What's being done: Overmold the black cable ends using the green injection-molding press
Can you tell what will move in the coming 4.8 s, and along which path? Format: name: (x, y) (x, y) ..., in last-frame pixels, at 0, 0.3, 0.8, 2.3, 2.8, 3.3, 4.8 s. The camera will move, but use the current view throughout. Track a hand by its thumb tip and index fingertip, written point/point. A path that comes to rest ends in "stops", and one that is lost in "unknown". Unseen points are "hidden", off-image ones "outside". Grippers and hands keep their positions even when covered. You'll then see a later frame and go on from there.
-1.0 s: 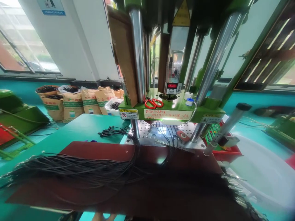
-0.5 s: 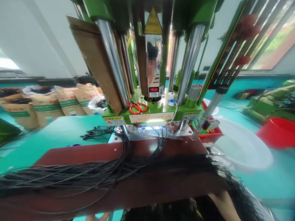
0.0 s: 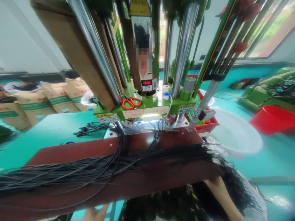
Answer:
bunch of black cables: hidden hidden hidden (199, 172) (215, 160) (215, 156) (203, 194)
right hand: (203, 174)/(204, 170) (203, 173)/(203, 168) (203, 176)/(201, 169) (210, 151)/(202, 147) (223, 161)/(217, 154) (233, 157)/(233, 157) (197, 165)/(186, 166)

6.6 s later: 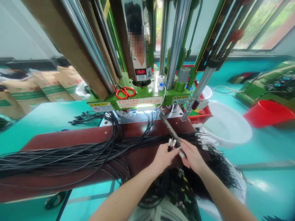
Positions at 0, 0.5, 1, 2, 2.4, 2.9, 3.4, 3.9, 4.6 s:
slotted metal jig bar: (173, 133) (176, 132) (172, 133) (170, 134) (170, 133) (168, 136) (169, 136) (167, 137) (166, 140)
bunch of black cables: (168, 161) (165, 161) (164, 162) (164, 160) (163, 158) stops
left hand: (180, 149)/(175, 153) (175, 141)/(171, 145) (173, 141)/(171, 145) (167, 135)/(167, 141) (166, 135)/(165, 142) (165, 135)/(163, 142) (163, 134)/(161, 141) (160, 134)/(159, 142) (157, 135)/(152, 146)
right hand: (180, 142)/(175, 138) (183, 142)/(180, 136) (179, 144)/(175, 137) (179, 145)/(175, 138) (180, 144)/(175, 138) (177, 147)/(173, 140) (178, 146)/(174, 140) (177, 147)/(173, 141) (177, 148)/(171, 142)

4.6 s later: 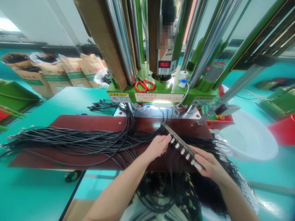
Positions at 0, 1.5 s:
slotted metal jig bar: (181, 142) (169, 127)
bunch of black cables: (174, 162) (170, 147)
left hand: (172, 136)/(165, 146) (153, 130)/(152, 133)
right hand: (193, 154)/(186, 146) (179, 127)/(174, 126)

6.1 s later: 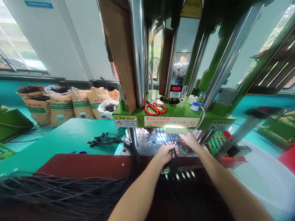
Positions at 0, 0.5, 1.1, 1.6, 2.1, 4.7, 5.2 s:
slotted metal jig bar: (179, 169) (179, 169) (179, 169) (179, 169) (179, 169) (175, 142) (168, 137)
slotted metal jig bar: hidden hidden (172, 137) (165, 144) (178, 153) (181, 155) (181, 155)
bunch of black cables: (185, 192) (185, 192) (185, 192) (185, 192) (185, 192) (170, 154) (171, 150)
bunch of black cables: hidden (171, 148) (181, 169) outside (74, 149) hidden hidden

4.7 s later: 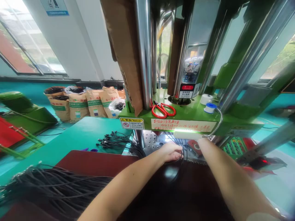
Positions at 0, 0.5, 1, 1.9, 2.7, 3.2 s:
slotted metal jig bar: (184, 146) (177, 140) (176, 140) (175, 140) (176, 138) (174, 137)
bunch of black cables: (179, 158) (180, 154) (180, 153) stops
left hand: (183, 149)/(180, 148) (172, 140)/(170, 137) (162, 139)/(164, 134) (168, 136)/(169, 134) (174, 134)/(174, 133) (175, 140)/(173, 132)

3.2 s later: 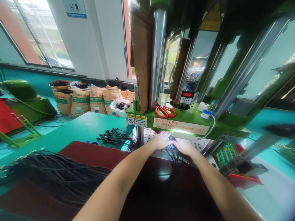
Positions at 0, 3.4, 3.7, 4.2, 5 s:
bunch of black cables: (174, 153) (179, 169) stops
left hand: (173, 142)/(171, 134) outside/(100, 212) outside/(99, 213) outside/(99, 213) (196, 214)/(195, 194)

